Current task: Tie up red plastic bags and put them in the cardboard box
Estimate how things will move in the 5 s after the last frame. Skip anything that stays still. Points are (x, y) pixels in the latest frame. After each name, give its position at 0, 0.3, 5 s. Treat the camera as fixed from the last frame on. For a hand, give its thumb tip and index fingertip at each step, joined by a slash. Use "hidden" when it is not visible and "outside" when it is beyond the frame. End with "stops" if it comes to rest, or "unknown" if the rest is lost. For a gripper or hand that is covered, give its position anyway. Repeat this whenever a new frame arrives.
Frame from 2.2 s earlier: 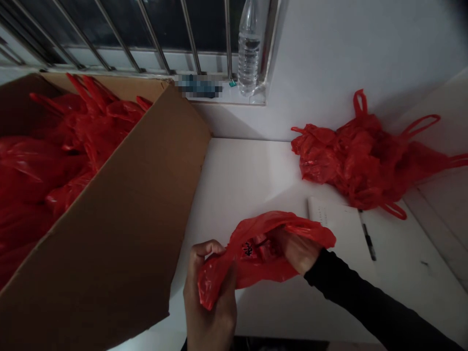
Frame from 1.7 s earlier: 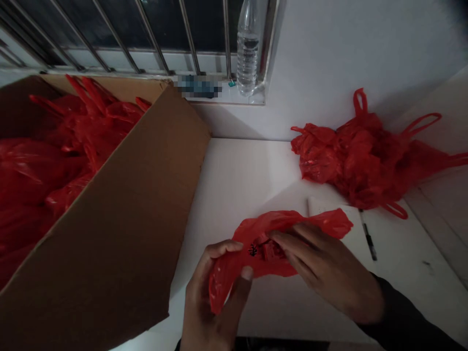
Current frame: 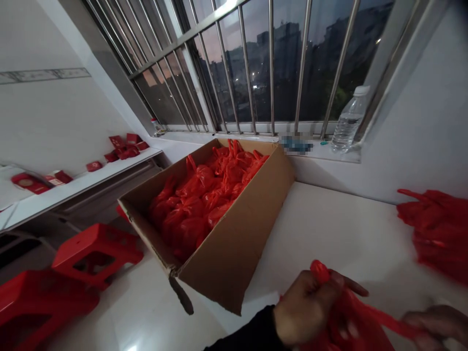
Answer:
left hand: (341, 272)/(368, 304) outside/(365, 320) (355, 300)/(364, 292)

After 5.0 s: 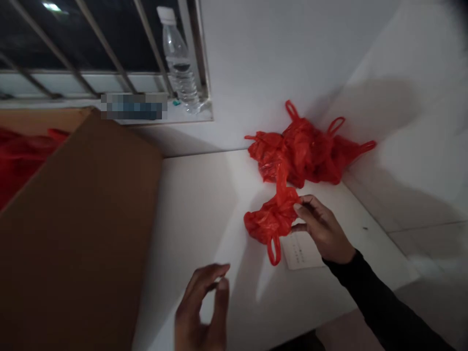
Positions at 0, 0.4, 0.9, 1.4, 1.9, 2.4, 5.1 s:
red plastic bag: (271, 218) (241, 259) (235, 263) (238, 266) (239, 261) (220, 274) (227, 286)
left hand: (230, 282)/(234, 266) (234, 277)/(239, 272) (210, 285)/(201, 259) (210, 284)/(214, 275) (214, 286)/(211, 273) (193, 305)/(188, 302) (194, 347)/outside
right hand: (296, 204)/(296, 207) (259, 267)/(256, 248) (267, 263)/(260, 242) (262, 259)/(260, 259) (282, 241)/(280, 246) (258, 306)/(232, 302) (264, 272)/(260, 281)

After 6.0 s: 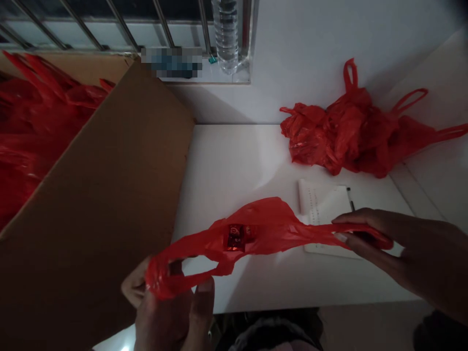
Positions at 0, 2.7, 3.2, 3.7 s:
red plastic bag: (249, 234) (200, 295) (220, 278) (237, 262)
left hand: (209, 270)/(182, 263) (258, 307)/(265, 260) unknown

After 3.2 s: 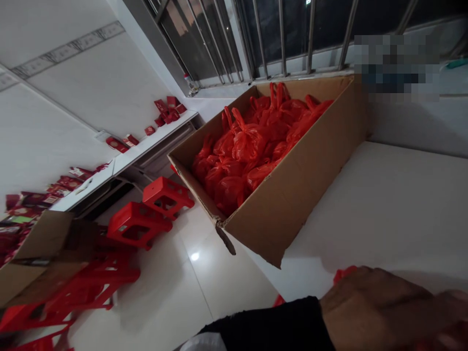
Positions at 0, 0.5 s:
red plastic bag: (381, 288) (414, 296)

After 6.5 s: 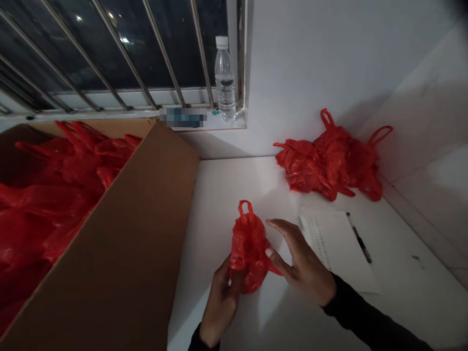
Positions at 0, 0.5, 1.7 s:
left hand: (248, 264)/(252, 257) (246, 265)/(246, 243) (225, 278)/(225, 282)
right hand: (272, 249)/(268, 223) (272, 242)/(267, 238) (266, 272)/(261, 280)

